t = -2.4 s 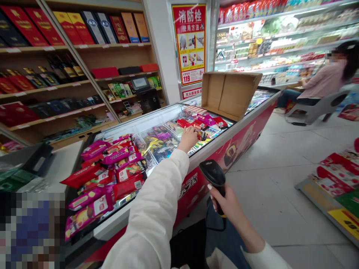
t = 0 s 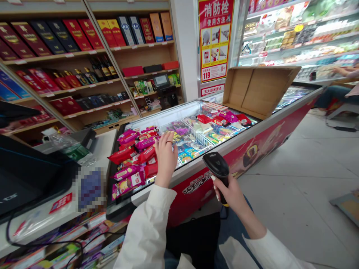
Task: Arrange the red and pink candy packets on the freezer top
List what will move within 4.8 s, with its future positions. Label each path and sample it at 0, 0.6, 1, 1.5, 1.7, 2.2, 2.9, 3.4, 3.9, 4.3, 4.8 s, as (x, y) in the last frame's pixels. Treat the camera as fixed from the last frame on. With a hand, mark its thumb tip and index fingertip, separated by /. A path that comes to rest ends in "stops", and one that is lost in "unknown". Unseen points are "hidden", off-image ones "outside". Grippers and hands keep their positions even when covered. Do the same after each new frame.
black barcode scanner: (218, 167) (229, 162) (226, 164) (217, 170) (214, 173) (208, 172) (211, 173) (211, 171) (223, 166) (230, 165) (228, 166)
red candy packet: (204, 118) (204, 118) (200, 121) (190, 145) (189, 144) (189, 144) (145, 138) (152, 160) stops
red candy packet: (220, 120) (220, 120) (220, 120) (220, 120) (220, 120) (220, 120) (220, 120) (220, 120) (220, 120) (221, 120) (210, 130)
left hand: (174, 145)/(175, 132) (202, 119)/(209, 115) (202, 125)/(199, 120) (187, 136)/(190, 142) (188, 141)/(185, 144) (191, 142)/(188, 140) (148, 144)/(147, 131) (139, 149)/(147, 138) (206, 136)/(210, 124) (220, 124)/(225, 116) (216, 134)/(205, 129)
right hand: (211, 175)/(215, 183) (223, 168)/(226, 176) (219, 171)/(223, 178) (210, 180)/(215, 185) (208, 182)/(212, 185) (203, 184)/(206, 184) (205, 185)/(211, 189) (205, 182)/(211, 186) (216, 174)/(221, 180) (224, 172)/(228, 178) (222, 173)/(225, 179)

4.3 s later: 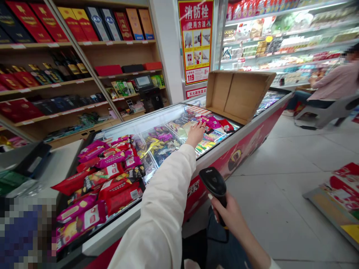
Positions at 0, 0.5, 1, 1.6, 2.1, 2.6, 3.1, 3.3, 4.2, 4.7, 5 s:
black barcode scanner: (214, 183) (212, 186) (194, 191) (186, 193) (190, 195) (189, 194) (211, 182) (217, 177) (221, 179) (217, 185) (203, 191)
red candy packet: (204, 127) (192, 140) (168, 159) (167, 159) (134, 150) (83, 162) hidden hidden hidden hidden hidden
pink candy packet: (212, 123) (212, 123) (212, 123) (212, 123) (212, 123) (212, 123) (212, 123) (209, 123) (196, 133) (182, 143) (175, 157)
left hand: (203, 132)/(208, 124) (198, 144)/(187, 140) (176, 158)/(165, 155) (175, 160)/(162, 154) (137, 161)/(127, 145) (98, 163)/(104, 146) (199, 141)/(199, 126) (218, 131)/(216, 119) (206, 143)/(206, 130) (184, 144)/(184, 141) (170, 149)/(167, 152)
right hand: (207, 194)/(212, 199) (205, 198)/(209, 202) (186, 208)/(193, 210) (177, 210)/(184, 211) (181, 214)/(189, 216) (179, 212)/(188, 215) (202, 193)/(207, 200) (210, 186)/(214, 194) (214, 188)/(218, 196) (209, 198)/(213, 204) (197, 205)/(201, 206)

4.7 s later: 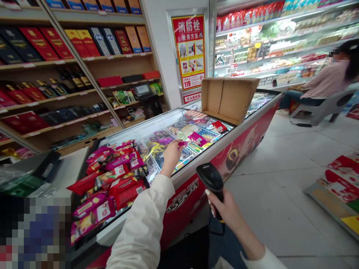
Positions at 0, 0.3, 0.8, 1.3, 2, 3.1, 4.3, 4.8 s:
black barcode scanner: (211, 178) (200, 184) (196, 190) (195, 189) (203, 183) (196, 180) (202, 179) (224, 170)
pink candy packet: (181, 144) (175, 156) (176, 158) (129, 151) hidden hidden hidden hidden
pink candy packet: (197, 139) (197, 139) (197, 139) (197, 139) (197, 139) (175, 150) (151, 149) (150, 153)
left hand: (183, 145)/(182, 143) (170, 150)/(168, 153) (170, 150)/(167, 153) (126, 156)/(130, 150) (170, 152)/(171, 142) (181, 153)/(173, 150) (156, 152)/(157, 144) (207, 133)/(215, 123)
right hand: (205, 189)/(209, 195) (194, 196)/(199, 197) (191, 204)/(195, 203) (189, 205)/(194, 203) (197, 194)/(203, 198) (190, 192)/(197, 195) (195, 191)/(201, 195) (217, 177)/(221, 184)

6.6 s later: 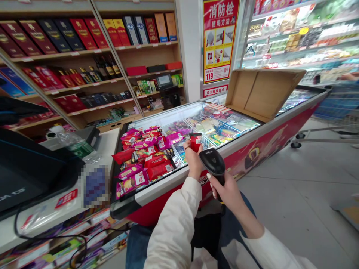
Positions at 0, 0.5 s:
red candy packet: (194, 142) (174, 151)
left hand: (200, 146)/(192, 140) (184, 145)/(185, 137)

